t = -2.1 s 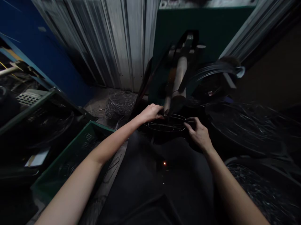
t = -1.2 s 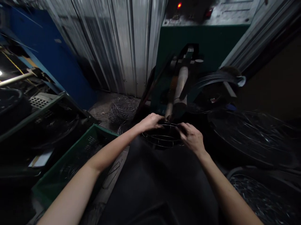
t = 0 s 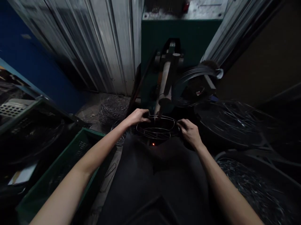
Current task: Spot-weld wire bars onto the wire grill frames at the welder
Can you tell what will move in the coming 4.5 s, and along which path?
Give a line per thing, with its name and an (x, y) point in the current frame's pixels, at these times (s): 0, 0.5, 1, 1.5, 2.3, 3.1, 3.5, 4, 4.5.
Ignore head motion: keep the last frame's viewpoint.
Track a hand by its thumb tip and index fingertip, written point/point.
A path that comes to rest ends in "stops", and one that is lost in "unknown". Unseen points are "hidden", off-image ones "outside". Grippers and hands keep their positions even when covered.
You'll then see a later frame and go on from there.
oval wire grill frame: (158, 128) (154, 131) (153, 135) (151, 139) (154, 127) (154, 129) (158, 126) (156, 127) (154, 129)
left hand: (150, 122)/(149, 117) (153, 127)/(156, 120) unknown
right hand: (179, 124)/(178, 125) (165, 124)/(165, 124) unknown

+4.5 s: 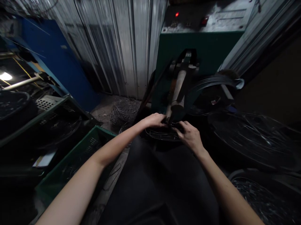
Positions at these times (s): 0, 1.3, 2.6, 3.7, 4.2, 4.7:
oval wire grill frame: (163, 133) (168, 132) (170, 153) (163, 133) (163, 130) (168, 130)
left hand: (167, 126)/(165, 122) (165, 120)/(163, 120) (171, 145)/(170, 143) (163, 124)/(162, 124) (164, 121)/(163, 120) (165, 122)/(164, 119)
right hand: (174, 126)/(175, 127) (192, 129)/(191, 128) (183, 152)/(181, 153) (174, 127)/(177, 129) (175, 123)/(177, 125) (193, 130)/(192, 128)

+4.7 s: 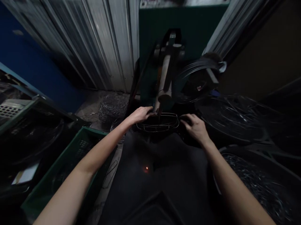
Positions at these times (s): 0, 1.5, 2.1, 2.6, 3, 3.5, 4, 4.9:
oval wire grill frame: (158, 122) (152, 125) (153, 124) (155, 121) (154, 122) (158, 124) (162, 136) (158, 133)
left hand: (154, 114)/(153, 111) (155, 117)/(153, 114) (155, 117)/(156, 114) (155, 117)/(156, 114) (155, 117)/(155, 113) (156, 118)/(153, 115) (156, 133)/(157, 125) (155, 132)/(156, 128)
right hand: (182, 119)/(181, 117) (163, 115)/(165, 116) (163, 116)/(165, 117) (162, 117)/(165, 117) (164, 115)/(164, 115) (182, 120)/(181, 117) (169, 131)/(167, 132) (169, 130)/(170, 131)

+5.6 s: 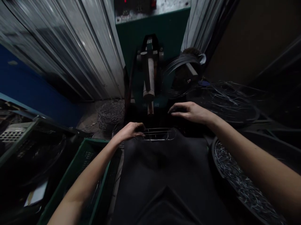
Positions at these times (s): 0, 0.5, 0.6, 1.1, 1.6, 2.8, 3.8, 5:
oval wire grill frame: (155, 134) (154, 138) (154, 139) (154, 141) (153, 140) (151, 128) (152, 122) (156, 134)
left hand: (146, 135)/(144, 131) (146, 138)/(144, 134) (145, 139)/(144, 135) (145, 140)/(142, 137) (145, 139)/(143, 135) (149, 125)/(146, 121) (148, 118)/(146, 115) (149, 130)/(153, 127)
right hand: (171, 115)/(168, 114) (168, 138)/(166, 136) (166, 139)/(166, 138) (167, 138)/(161, 133) (166, 138)/(163, 136) (161, 119)/(162, 121) (171, 109)/(165, 109) (167, 130)/(166, 132)

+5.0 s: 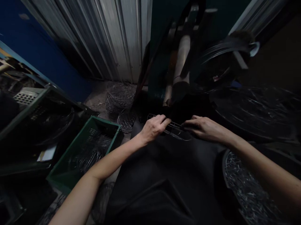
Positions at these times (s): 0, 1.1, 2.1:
oval wire grill frame: (171, 128) (171, 114) (167, 114)
left hand: (165, 122)/(168, 120) (160, 108)/(160, 110) (161, 103)/(160, 104)
right hand: (185, 127)/(181, 128) (184, 108)/(177, 109) (179, 103)/(176, 105)

